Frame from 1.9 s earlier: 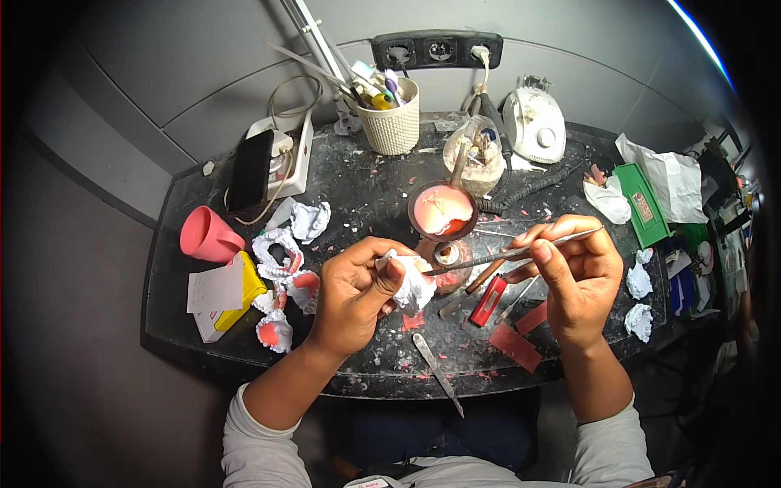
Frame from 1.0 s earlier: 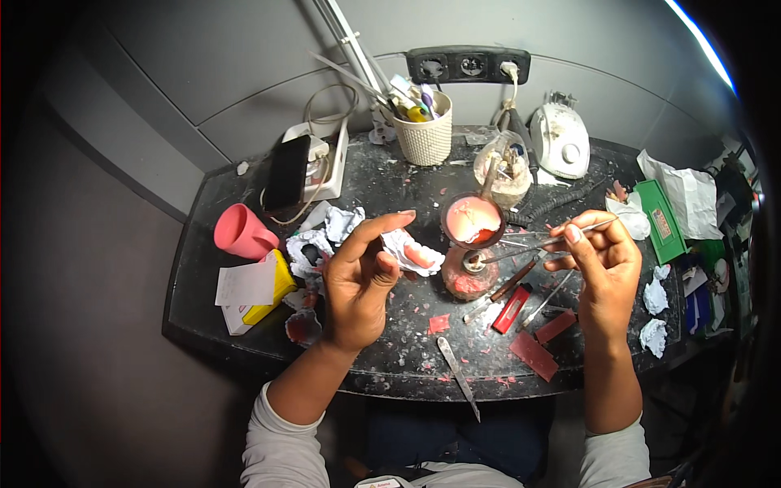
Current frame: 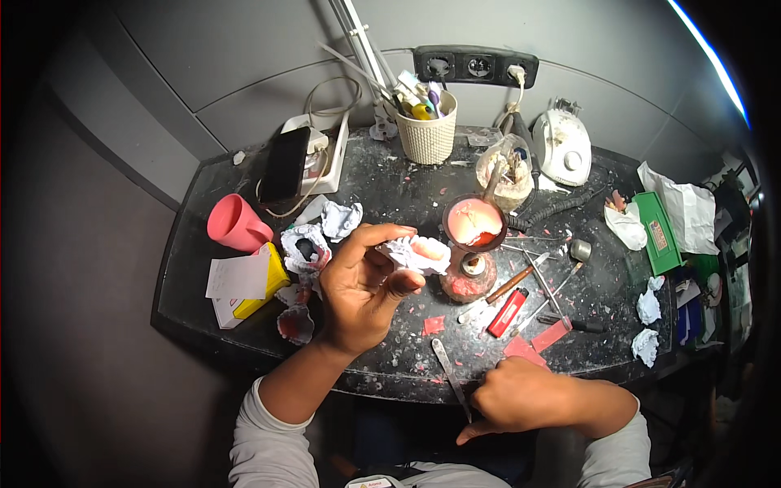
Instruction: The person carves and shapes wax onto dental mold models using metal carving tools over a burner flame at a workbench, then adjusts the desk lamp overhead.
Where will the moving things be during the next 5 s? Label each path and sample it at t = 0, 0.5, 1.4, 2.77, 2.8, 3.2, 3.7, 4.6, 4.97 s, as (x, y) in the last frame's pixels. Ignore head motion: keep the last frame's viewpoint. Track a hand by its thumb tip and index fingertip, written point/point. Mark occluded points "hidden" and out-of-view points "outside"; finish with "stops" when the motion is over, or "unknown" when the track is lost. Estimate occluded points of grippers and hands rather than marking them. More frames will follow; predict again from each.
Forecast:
white plaster dental model with pink wax: (417, 254) (408, 243) (407, 242) (445, 308) (446, 308) (446, 312) (446, 310) (443, 304) (443, 304)
flat-handled metal carving knife: (453, 377) (452, 370) (636, 213) (534, 368) (534, 368) (541, 367) (540, 363) (537, 359) (537, 358)
left hand: (422, 280)/(407, 228) (373, 231)/(398, 213) (423, 256)/(407, 226) (465, 312)/(452, 287) (466, 313)/(451, 287) (469, 317)/(455, 290) (471, 327)/(454, 295) (464, 313)/(454, 302) (460, 315)/(454, 304)
right hand: (468, 433)/(500, 403) (482, 388)/(486, 372) (605, 278)/(588, 271) (477, 332)/(479, 315) (478, 331)/(479, 315) (480, 332)/(482, 316) (481, 329)/(482, 313) (485, 321)/(485, 306) (488, 321)/(488, 305)

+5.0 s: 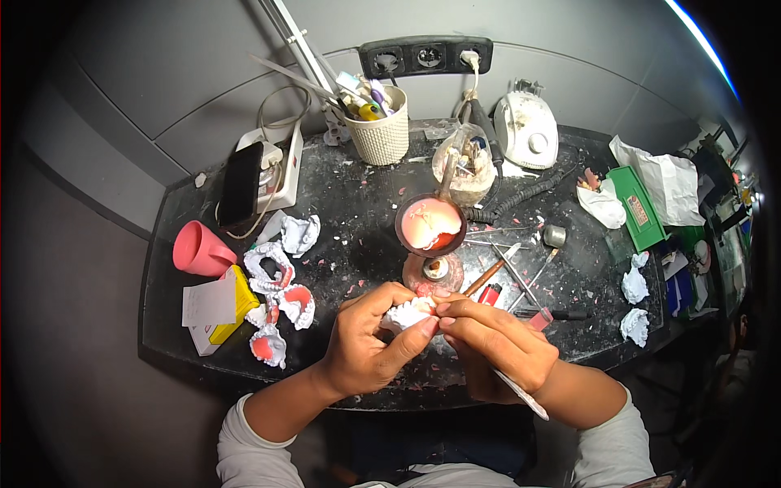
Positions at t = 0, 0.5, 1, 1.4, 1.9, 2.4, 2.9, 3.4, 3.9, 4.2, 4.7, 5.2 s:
flat-handled metal carving knife: (502, 376) (505, 366) (523, 339) (503, 375) (505, 381) (503, 381) (503, 368) (505, 361) (507, 355) (508, 354) (514, 334) (508, 325)
left hand: (427, 323)/(421, 312) (429, 326)/(423, 316) (430, 326)/(427, 312) (437, 329)/(413, 309) (443, 344)/(405, 316) (445, 351)/(404, 317) (436, 343)/(414, 316) (432, 339)/(415, 317) (412, 330)/(416, 307) (403, 317)/(419, 305) (390, 300)/(415, 313) (400, 301)/(413, 319)
right hand: (458, 327)/(452, 313) (456, 329)/(450, 318) (475, 311)/(476, 296) (444, 338)/(449, 321) (445, 338)/(449, 322) (444, 338)/(448, 322) (449, 331)/(452, 317) (452, 331)/(454, 318) (454, 327)/(454, 315) (455, 326)/(454, 316) (459, 321)/(462, 306) (458, 326)/(447, 316)

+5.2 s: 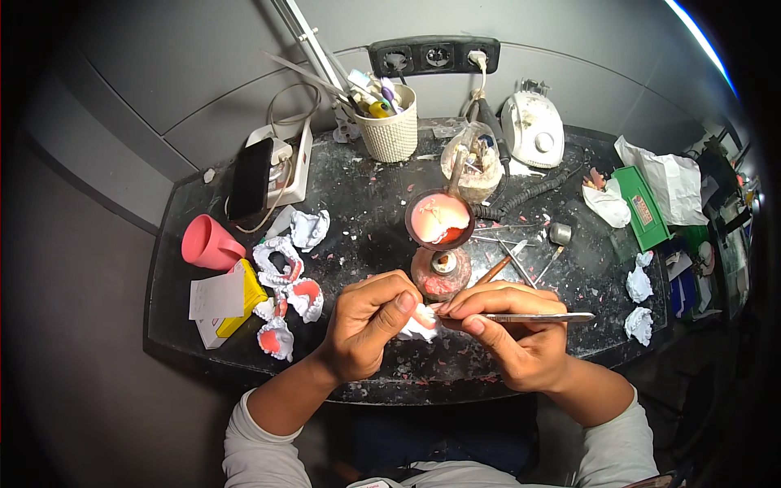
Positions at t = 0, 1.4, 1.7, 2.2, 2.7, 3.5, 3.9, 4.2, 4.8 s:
white plaster dental model with pink wax: (419, 321) (427, 307) (423, 309) (420, 308) (421, 311) (419, 304) (428, 311) stops
flat-handled metal carving knife: (515, 318) (541, 337) (524, 372) (517, 375) (531, 362) (527, 356) (531, 352) (547, 327) (536, 350)
left hand: (409, 294)/(422, 312) (431, 319)/(425, 302) (436, 322)/(420, 303) (437, 323)/(420, 302) (441, 322)/(419, 302) (433, 321)/(423, 298) (412, 304)/(431, 300) (411, 299)/(434, 302) (421, 315)/(440, 301)
right hand: (466, 319)/(456, 308) (494, 326)/(497, 302) (464, 331)/(460, 314) (465, 326)/(461, 311) (478, 321)/(475, 307) (477, 315)/(469, 308) (476, 318)/(471, 308) (492, 302)/(489, 289) (473, 309)/(470, 277)

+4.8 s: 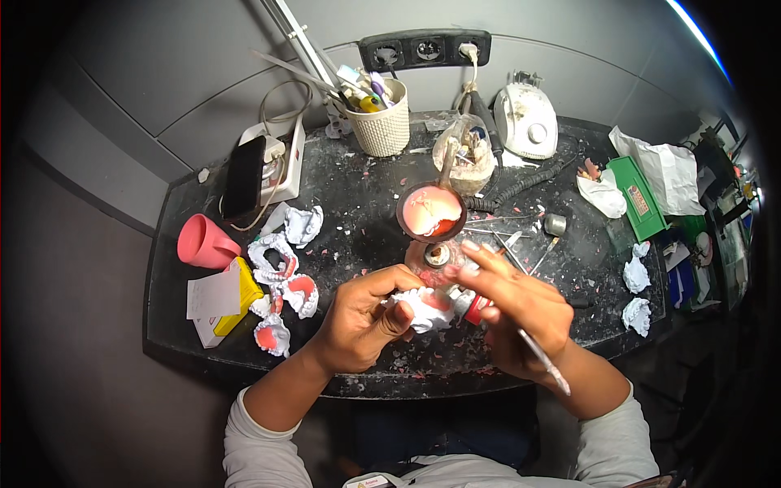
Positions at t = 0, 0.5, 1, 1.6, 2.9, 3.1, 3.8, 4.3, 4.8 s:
white plaster dental model with pink wax: (423, 309) (418, 296) (388, 323) (381, 367) (377, 331) (372, 328) (357, 317) stops
flat-handled metal carving knife: (530, 342) (516, 328) (510, 347) (483, 371) (550, 303) (567, 254) (595, 342) (585, 343) (583, 333)
left hand: (413, 308)/(433, 294) (423, 305)/(430, 285) (393, 277)/(415, 278) (420, 338)/(452, 334) (394, 290)/(417, 263) (393, 261)/(389, 244) (275, 151)/(254, 149) (276, 152)/(257, 143) (274, 145)/(251, 140)
right hand: (466, 301)/(461, 269) (466, 313)/(458, 292) (451, 355)/(454, 337) (435, 389)/(428, 369) (522, 296)/(509, 280) (568, 253)/(547, 242) (576, 320)/(567, 318) (568, 324)/(561, 322) (566, 315)/(557, 314)

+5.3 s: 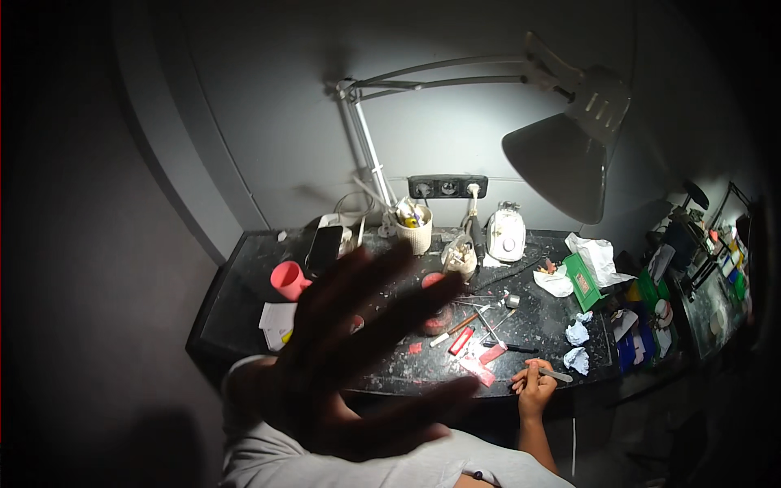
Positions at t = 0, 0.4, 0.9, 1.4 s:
flat-handled metal carving knife: (549, 372) (545, 377) (539, 383) (549, 401)
left hand: (457, 404)/(487, 315) outside/(617, 462) outside/(572, 477) outside/(535, 486)
right hand: (536, 360)/(530, 362) (545, 372)/(536, 374) (550, 377)/(536, 369) (547, 379)/(535, 372)

